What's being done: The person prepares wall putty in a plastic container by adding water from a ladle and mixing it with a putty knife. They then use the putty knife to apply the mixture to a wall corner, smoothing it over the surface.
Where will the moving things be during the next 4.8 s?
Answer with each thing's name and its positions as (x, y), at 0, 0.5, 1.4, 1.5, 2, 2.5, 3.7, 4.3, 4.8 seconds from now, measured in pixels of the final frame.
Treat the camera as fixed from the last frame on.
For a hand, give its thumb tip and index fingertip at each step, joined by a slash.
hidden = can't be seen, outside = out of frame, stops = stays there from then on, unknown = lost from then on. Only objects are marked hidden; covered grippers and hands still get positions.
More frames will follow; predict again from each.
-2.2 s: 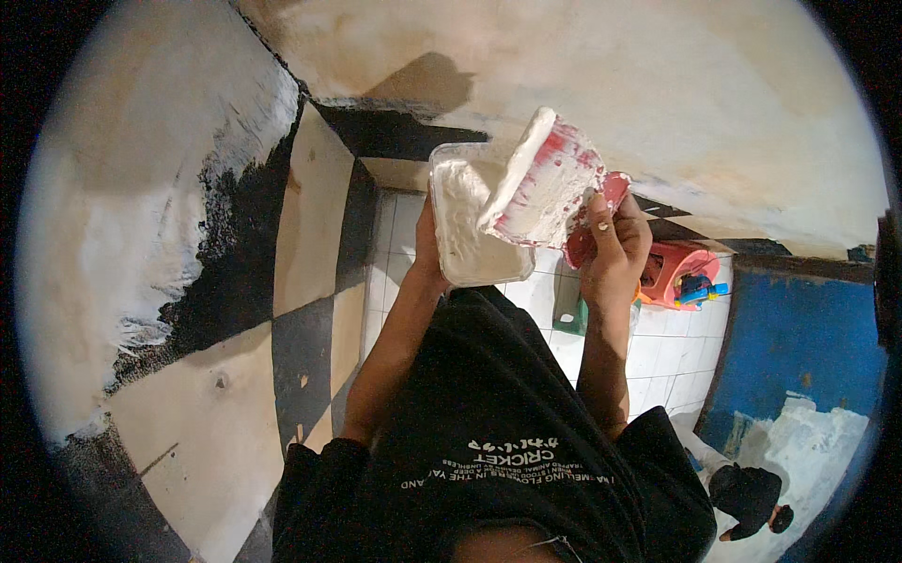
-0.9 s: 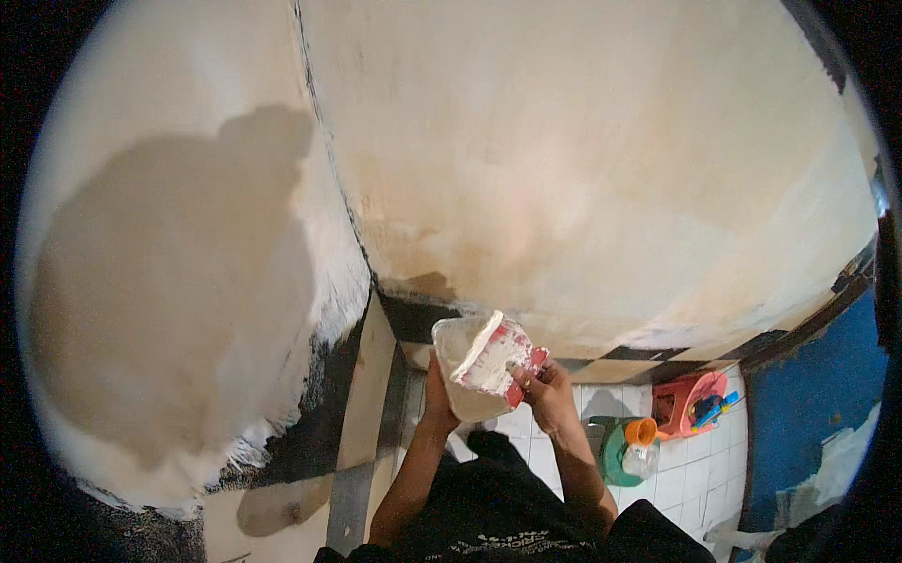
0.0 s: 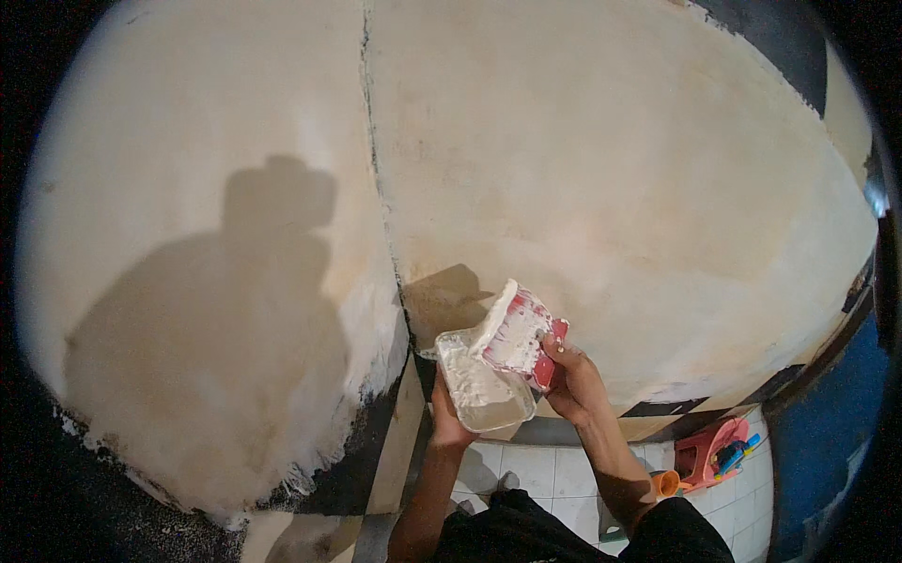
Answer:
clear plastic container of putty: (482, 381) (485, 369) (490, 385) (494, 384) (504, 408) (468, 443) (457, 450) (453, 454) (449, 458)
red plastic putty knife: (523, 338) (521, 348) (534, 366) (545, 364) (537, 395) (508, 363) (535, 313) (526, 350) (497, 384)
left hand: (440, 367)/(471, 353) (443, 358)/(478, 342) (463, 392)/(474, 366) (472, 401)/(481, 372) (475, 397)/(497, 388) (463, 444)/(465, 431) (429, 451)/(447, 438) unknown
right hand: (549, 338)/(534, 337) (543, 335)/(537, 341) (557, 357)/(547, 358) (564, 361)/(555, 363) (552, 404)/(546, 398) (521, 365)/(513, 362) (548, 311)/(536, 309) (540, 351)/(528, 350) (507, 375)/(497, 375)

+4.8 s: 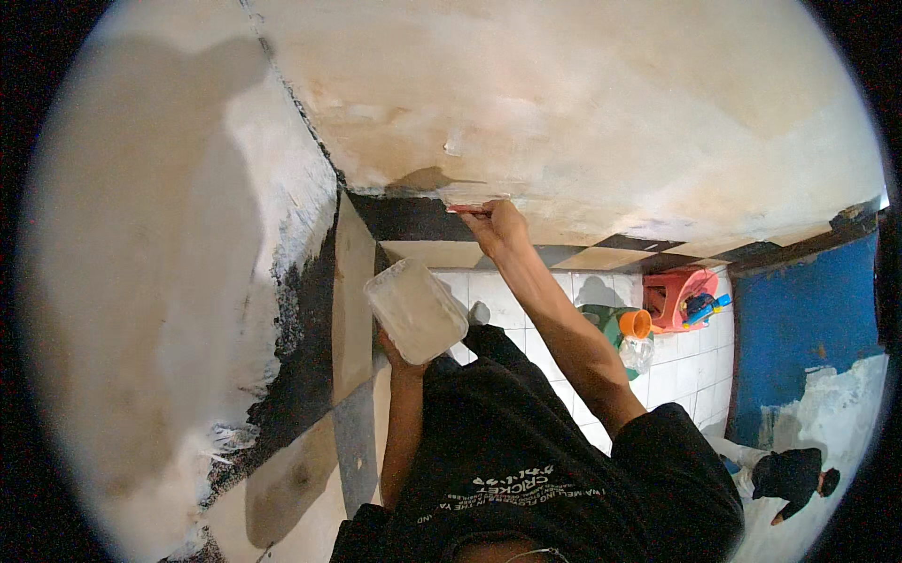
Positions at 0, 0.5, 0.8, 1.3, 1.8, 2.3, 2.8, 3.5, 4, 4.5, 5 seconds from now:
clear plastic container of putty: (416, 310) (406, 313) (404, 316) (400, 323) (397, 332) (409, 320) (408, 325) (410, 320) (405, 328) (405, 333) (412, 329)
red plastic putty knife: (469, 208) (503, 124) (478, 225) (489, 160) (456, 174) (504, 198) (503, 211) (491, 206) (511, 189) (524, 185) (506, 221)
left hand: (374, 317)/(398, 288) (365, 323)/(390, 292) (363, 327)/(385, 298) (363, 330)/(384, 303) (359, 339)/(379, 313) (372, 323)/(393, 299) (372, 328)/(390, 303) (399, 330)/(384, 304) (372, 335)/(385, 312) (381, 336)/(390, 314) (378, 329)/(396, 308)
right hand: (483, 195)/(469, 195) (527, 144)/(499, 136) (479, 227)/(466, 224) (507, 175)/(488, 172) (473, 176)/(458, 176) (514, 199)/(504, 196) (530, 206)/(511, 209) (515, 206)/(498, 205) (526, 206)/(514, 196) (544, 187)/(530, 184) (514, 220)/(505, 213)

